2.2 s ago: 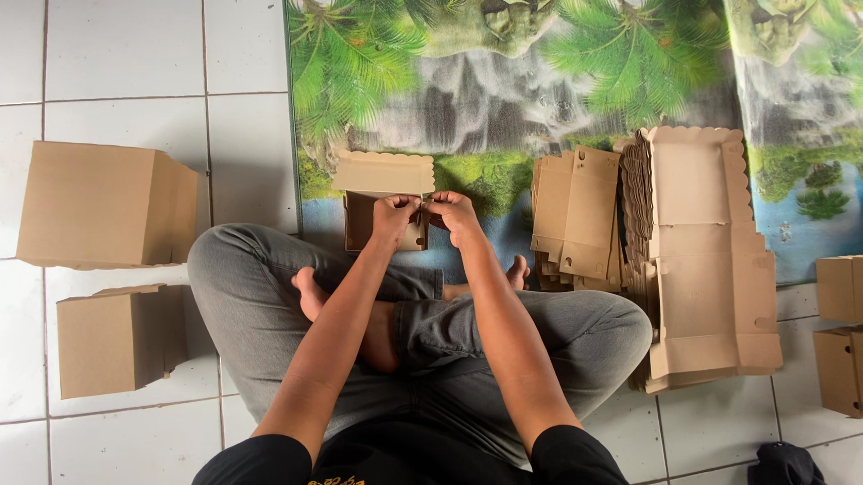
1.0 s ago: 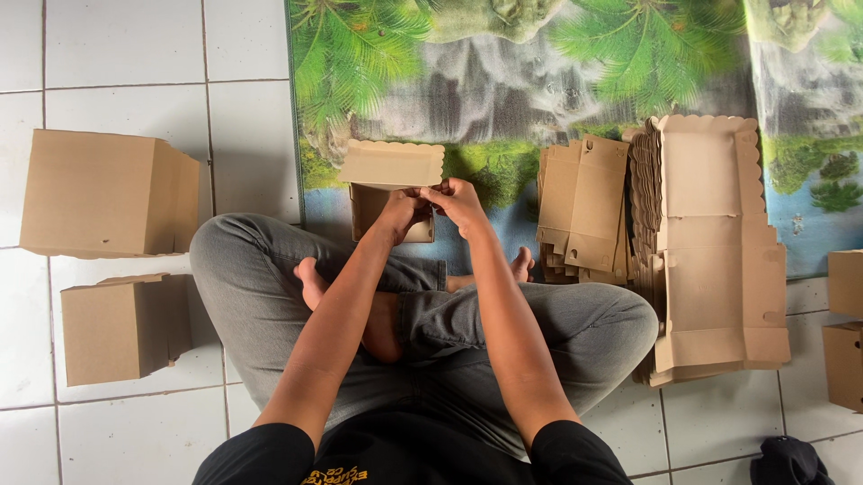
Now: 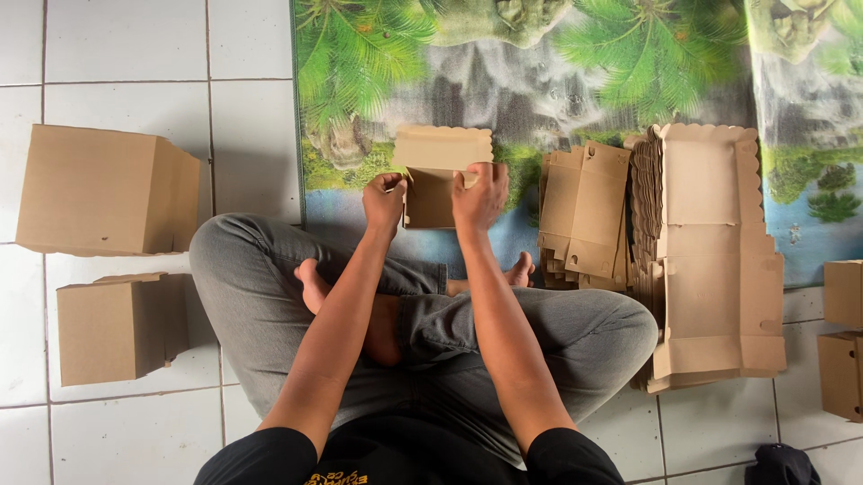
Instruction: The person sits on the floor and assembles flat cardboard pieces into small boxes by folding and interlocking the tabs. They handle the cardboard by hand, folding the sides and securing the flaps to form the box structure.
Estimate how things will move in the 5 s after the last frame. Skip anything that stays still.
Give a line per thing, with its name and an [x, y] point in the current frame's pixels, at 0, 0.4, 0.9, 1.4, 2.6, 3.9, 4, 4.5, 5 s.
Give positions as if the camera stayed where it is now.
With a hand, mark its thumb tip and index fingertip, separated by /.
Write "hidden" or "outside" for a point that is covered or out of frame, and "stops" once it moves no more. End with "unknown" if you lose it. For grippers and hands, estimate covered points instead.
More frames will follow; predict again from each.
left hand: [403, 183]/[400, 179] [410, 193]/[408, 187] [410, 191]/[412, 181] [417, 192]/[411, 181] [417, 187]/[416, 181] [422, 196]/[415, 201] [420, 201]/[415, 210] [418, 199]/[415, 212] [405, 193]/[402, 201]
right hand: [460, 173]/[469, 174] [424, 188]/[428, 186] [425, 189]/[427, 184] [425, 191]/[424, 184] [425, 191]/[425, 184] [494, 185]/[515, 166] [488, 191]/[503, 177] [482, 192]/[492, 181] [468, 187]/[473, 184]

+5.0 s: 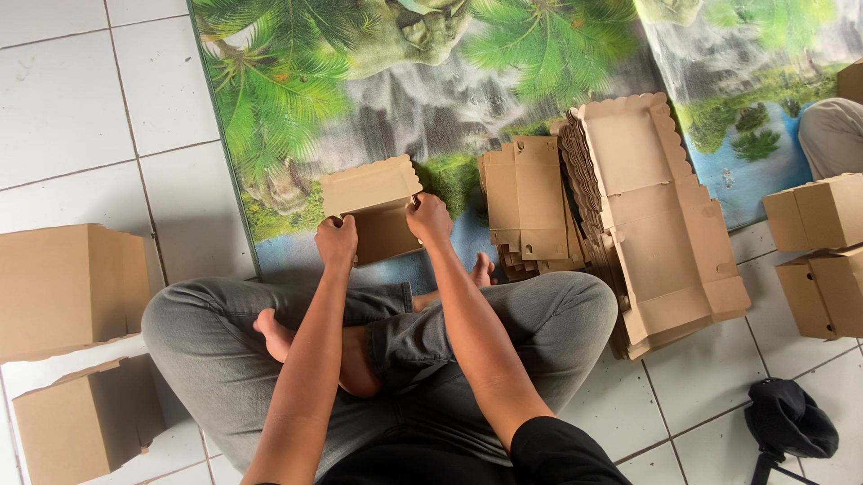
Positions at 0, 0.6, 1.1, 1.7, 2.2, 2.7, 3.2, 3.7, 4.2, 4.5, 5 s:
small brown cardboard clamshell box: [376, 210] [375, 210] [374, 210] [375, 211] [374, 211] [373, 210] [373, 210] [371, 209] [370, 211] [369, 212] [361, 222]
left hand: [350, 225]/[350, 233] [352, 227]/[353, 233] [353, 228]/[352, 234] [352, 227]/[351, 233] [357, 228]/[355, 235] [354, 227]/[352, 233] [356, 226]/[353, 234] [347, 224]/[347, 229] [334, 218]/[311, 210] [330, 190]/[297, 175] [358, 181]/[357, 170]
right hand: [408, 206]/[414, 203] [409, 213]/[413, 213] [406, 212]/[413, 208] [406, 211]/[416, 206] [405, 211]/[415, 207] [406, 210]/[416, 205] [405, 208]/[414, 209] [409, 205]/[412, 204] [397, 198]/[427, 185] [405, 189]/[421, 174] [392, 200]/[395, 194]

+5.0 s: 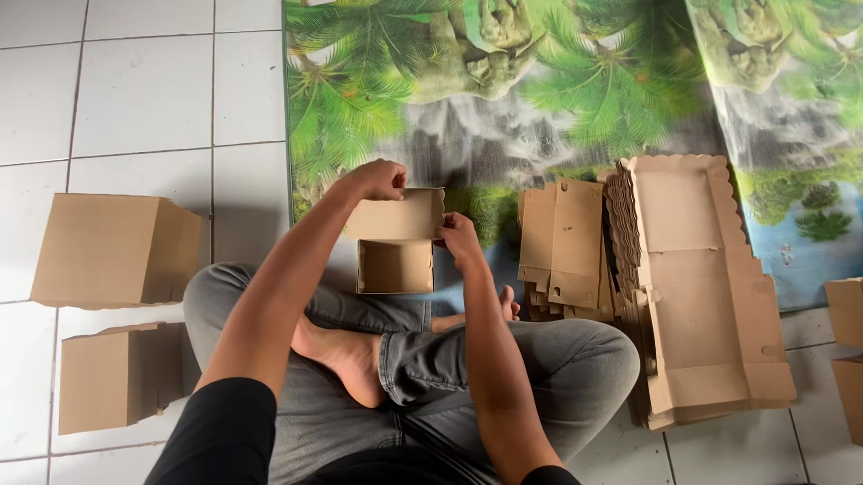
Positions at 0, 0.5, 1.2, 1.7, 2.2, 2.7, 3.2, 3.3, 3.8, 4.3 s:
left hand: [401, 202]/[402, 192] [407, 206]/[406, 199] [383, 208]/[377, 213] [366, 215]/[367, 219] [344, 218]/[353, 198] [349, 200]/[346, 196] [361, 216]/[338, 189] [355, 207]/[346, 190] [365, 209]/[362, 209] [366, 209]/[360, 214]
right hand: [430, 225]/[434, 220] [433, 202]/[433, 197] [413, 211]/[414, 214] [434, 224]/[433, 222] [436, 218]/[435, 201] [436, 200]/[442, 215] [429, 211]/[435, 210] stops

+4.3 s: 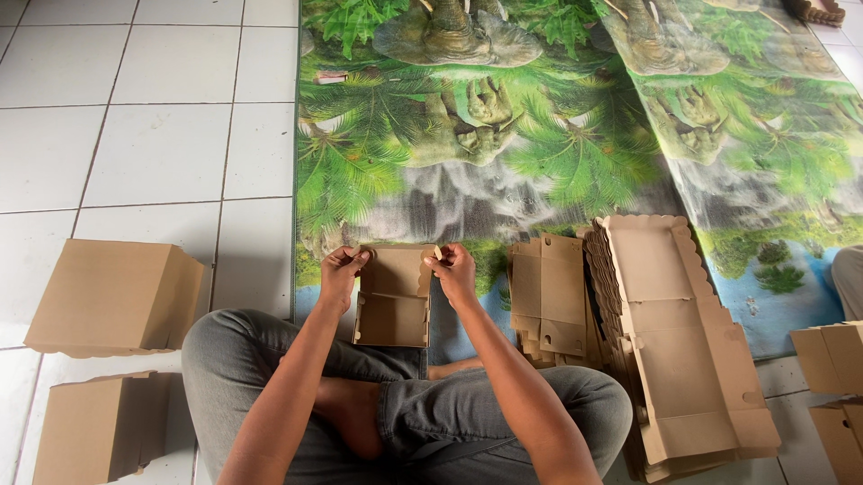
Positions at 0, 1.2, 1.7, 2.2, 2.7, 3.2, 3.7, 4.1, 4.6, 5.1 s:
left hand: [369, 252]/[364, 257] [377, 275]/[373, 267] [377, 275]/[374, 269] [379, 275]/[376, 267] [373, 267]/[370, 261] [376, 264]/[362, 256] [358, 241]/[357, 229] [364, 242]/[371, 239] stops
right hand: [425, 256]/[438, 254] [426, 266]/[433, 271] [428, 260]/[435, 257] [430, 257]/[435, 257] [419, 281]/[428, 282] [420, 261]/[432, 260] [445, 253]/[444, 237] [439, 250]/[434, 243] [440, 254]/[432, 246] [435, 244]/[436, 242]

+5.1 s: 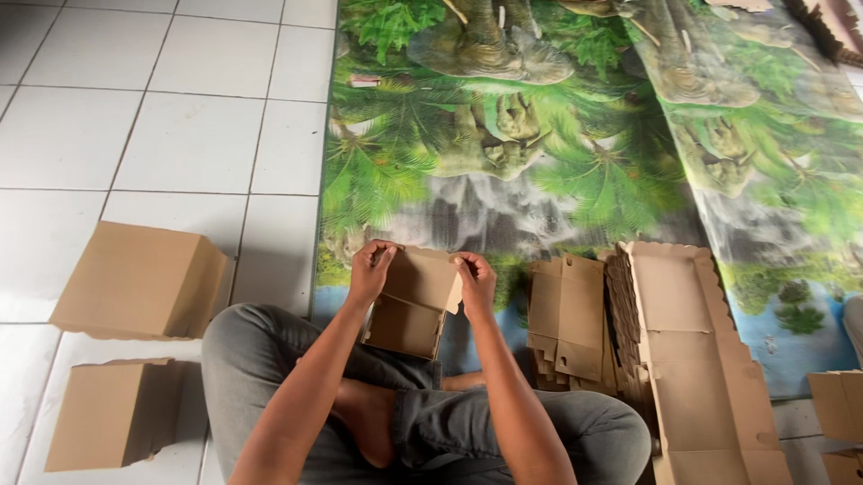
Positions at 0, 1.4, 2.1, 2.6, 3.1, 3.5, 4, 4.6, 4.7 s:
left hand: [392, 249]/[396, 251] [385, 255]/[389, 238] [445, 263]/[444, 259] [446, 268]/[446, 266] [448, 269]/[447, 266] [446, 267]/[447, 267] [450, 272]/[449, 273] stops

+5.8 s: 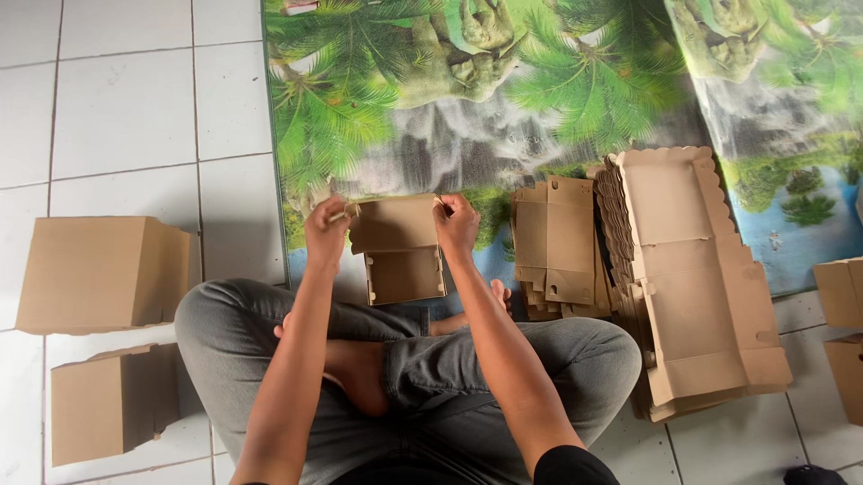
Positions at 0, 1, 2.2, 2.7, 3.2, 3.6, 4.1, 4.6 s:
left hand: [347, 218]/[341, 197] [365, 209]/[358, 191] [367, 210]/[363, 194] [370, 212]/[369, 201] [368, 224]/[376, 206] [359, 225]/[358, 191] [358, 223]/[360, 194] [349, 213]/[354, 208]
right hand: [439, 206]/[437, 201] [373, 208]/[379, 206] [372, 212]/[379, 211] [378, 212]/[386, 211] [381, 217]/[392, 228] [396, 215]/[401, 225] [439, 224]/[439, 224] [438, 213]/[438, 207]

